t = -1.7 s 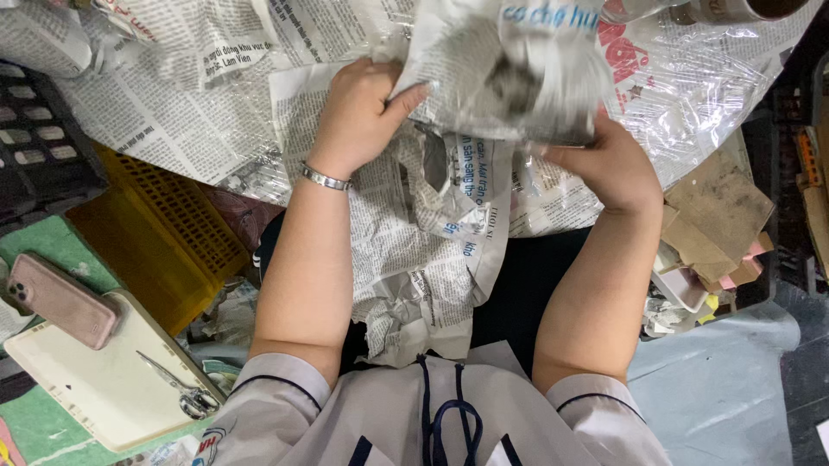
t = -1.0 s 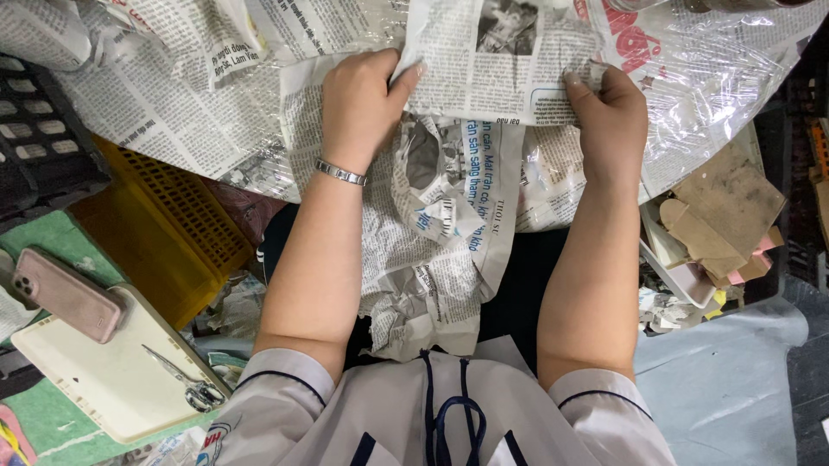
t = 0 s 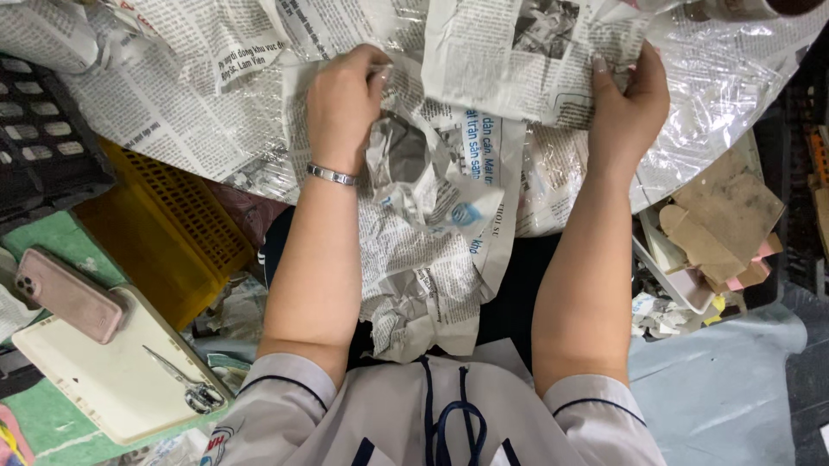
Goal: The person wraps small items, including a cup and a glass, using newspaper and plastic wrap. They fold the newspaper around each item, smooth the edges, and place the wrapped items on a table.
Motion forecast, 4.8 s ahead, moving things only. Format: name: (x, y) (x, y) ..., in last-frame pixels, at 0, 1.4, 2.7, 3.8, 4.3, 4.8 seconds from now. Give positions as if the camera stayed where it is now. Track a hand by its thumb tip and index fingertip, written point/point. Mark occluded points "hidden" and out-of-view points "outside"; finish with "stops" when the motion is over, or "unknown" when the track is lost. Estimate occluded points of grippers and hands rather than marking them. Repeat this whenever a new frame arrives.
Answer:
newspaper piece with photo and blue-outlined box: (525, 58) (507, 125) (498, 73) (498, 47) (512, 45) (547, 64)
left hand: (385, 68)/(383, 59) (456, 119)/(482, 106) (453, 140)/(462, 113) (450, 82)/(448, 57) (444, 77)/(409, 14) (471, 101)/(483, 94)
right hand: (598, 67)/(625, 39) (563, 82)/(614, 44) (534, 155)/(530, 95) (548, 105)/(551, 81) (553, 87)/(613, 38) (520, 108)/(523, 89)

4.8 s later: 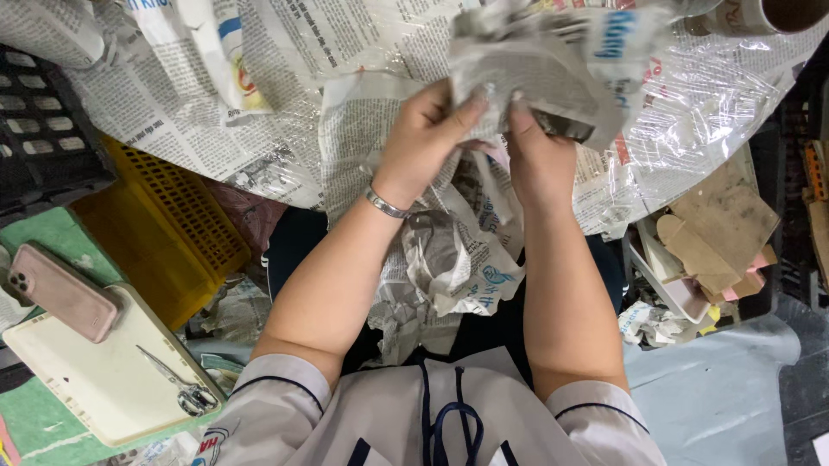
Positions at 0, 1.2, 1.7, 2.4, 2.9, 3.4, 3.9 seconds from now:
newspaper piece with photo and blue-outlined box: (551, 71) (538, 86) (491, 116) (481, 108) (492, 121) (553, 77) hidden
left hand: (476, 107)/(487, 100) (469, 108)/(460, 71) (457, 94)/(464, 73) (465, 116)/(458, 61) (458, 127)/(471, 113) (411, 64)/(422, 64) (344, 49)/(368, 31)
right hand: (524, 114)/(526, 95) (555, 84)/(557, 75) (521, 117)/(521, 96) (543, 112)/(541, 93) (514, 135)/(519, 111) (600, 94)/(606, 80) (596, 125)/(730, 41)

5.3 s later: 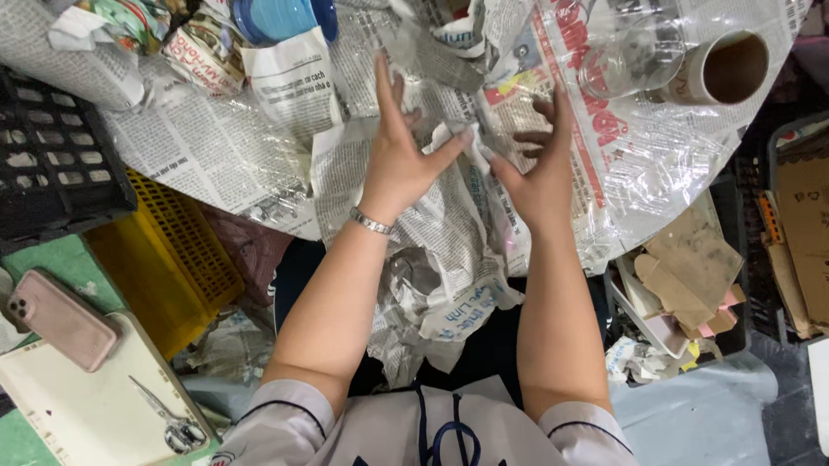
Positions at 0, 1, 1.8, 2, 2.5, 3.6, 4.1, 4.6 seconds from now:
newspaper piece with photo and blue-outlined box: (447, 45) (487, 78) (501, 105) (495, 106) (488, 146) (431, 306) outside hidden
left hand: (471, 133)/(379, 53) (465, 142)/(465, 119) (442, 160)/(457, 113) (459, 145)/(457, 146) (463, 169)/(413, 67) (414, 103)/(426, 101) (388, 95)/(404, 80) (448, 124)/(449, 108)
right hand: (495, 162)/(563, 91) (526, 163)/(539, 89) (525, 157)/(518, 140) (487, 177)/(507, 128) (519, 152)/(529, 148) (469, 289)/(455, 280) (609, 152)/(670, 100) (494, 171)/(501, 131)

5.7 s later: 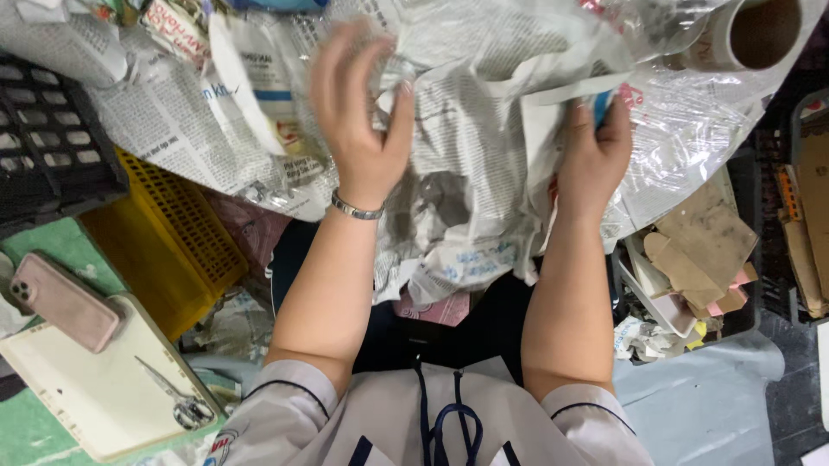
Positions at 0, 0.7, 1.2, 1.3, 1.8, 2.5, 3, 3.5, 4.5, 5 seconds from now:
newspaper piece with red letters and blue stripe: (259, 91) (359, 71) (465, 118) (476, 117) (521, 122) (515, 164) (494, 134) (487, 173) (468, 123) (465, 132)
large crumpled newspaper sheet with blue headlines: (486, 149) (460, 213) stops
large crumpled newspaper sheet with black text: (408, 181) (376, 126) stops
left hand: (405, 82)/(386, 45) (344, 74)/(302, 37) (442, 98)/(452, 98) (462, 112)/(469, 101) (484, 138)/(474, 132) (486, 136)/(493, 124) (474, 124)/(475, 111) (471, 128)/(472, 118) (434, 89)/(430, 88) (399, 69)/(418, 68)
right hand: (577, 105)/(585, 88) (512, 158)/(527, 121) (493, 186)/(506, 96) (490, 158)/(523, 89) (532, 132)/(545, 115) (540, 158)/(536, 143) (561, 132)/(578, 72) (517, 150)/(519, 140) (501, 159)/(495, 139) (519, 151)/(504, 141)

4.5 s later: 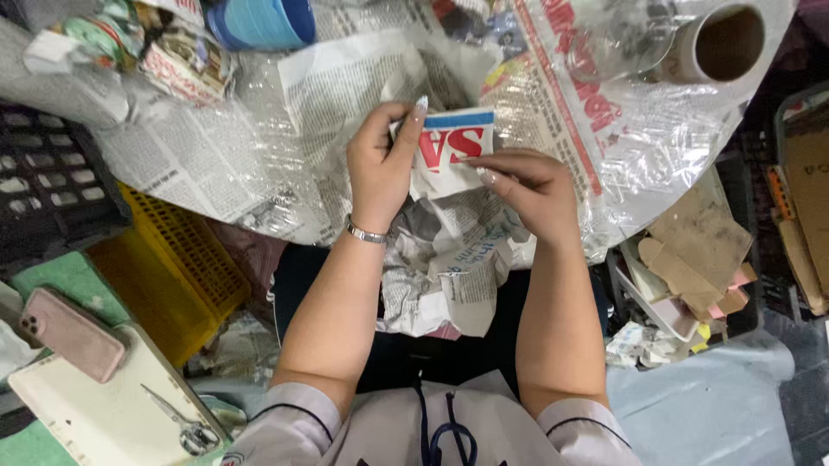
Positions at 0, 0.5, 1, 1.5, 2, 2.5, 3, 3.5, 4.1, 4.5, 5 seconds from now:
newspaper piece with red letters and blue stripe: (451, 153) (448, 163) (433, 308) (538, 40) hidden hidden hidden hidden hidden hidden hidden
large crumpled newspaper sheet with blue headlines: (460, 227) (460, 227) (460, 227) (440, 204) (450, 198) (507, 161) (474, 180) (442, 182) (497, 164) (474, 150) (471, 154)
left hand: (418, 122)/(414, 120) (383, 106)/(402, 103) (326, 89)/(358, 88) (386, 108)/(379, 91) (447, 140)/(440, 97) (455, 156)/(413, 78) (457, 192)/(439, 116) (467, 169)/(420, 82) (401, 137)/(431, 108) (389, 137)/(443, 131) (410, 126)/(410, 118)
right hand: (486, 185)/(478, 166) (502, 177)/(487, 168) (483, 298)/(471, 289) (505, 177)/(518, 124) (493, 171)/(495, 139) (615, 121)/(604, 116) (520, 162)/(547, 102) (458, 212)/(480, 139) (547, 139)/(551, 124) (534, 134)/(546, 112) (546, 168)/(546, 130)

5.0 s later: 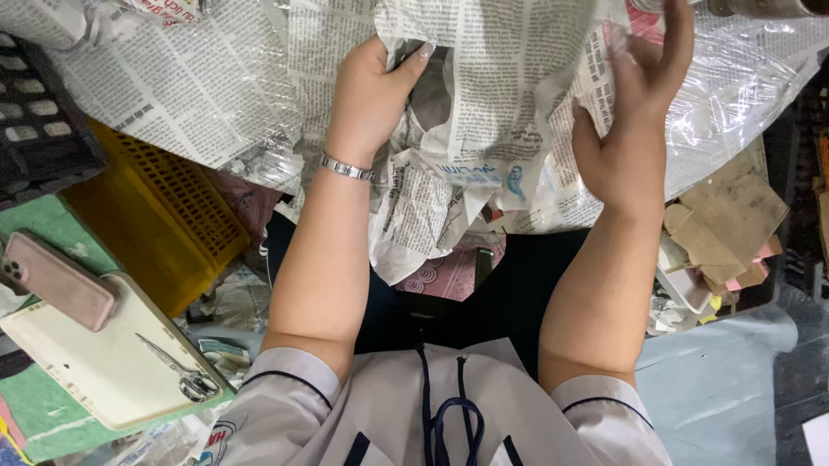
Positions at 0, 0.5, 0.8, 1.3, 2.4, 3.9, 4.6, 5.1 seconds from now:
large crumpled newspaper sheet with blue headlines: (499, 91) (471, 91) (452, 117) (485, 87) (494, 81) (478, 73) (504, 36) (525, 75)
left hand: (426, 51)/(428, 41) (415, 76)/(382, 12) (404, 87)/outside (392, 116)/(409, 77) (449, 87)/(432, 23) (470, 159)/(450, 45) (467, 94)/(465, 95) (468, 91)/(469, 91)
right hand: (587, 113)/(597, 62) (552, 126)/(544, 121) (512, 165)/(515, 174) (560, 128)/(559, 105) (535, 121)/(562, 88) (472, 168)/(479, 84) (532, 144)/(692, 42) (536, 119)/(540, 98)

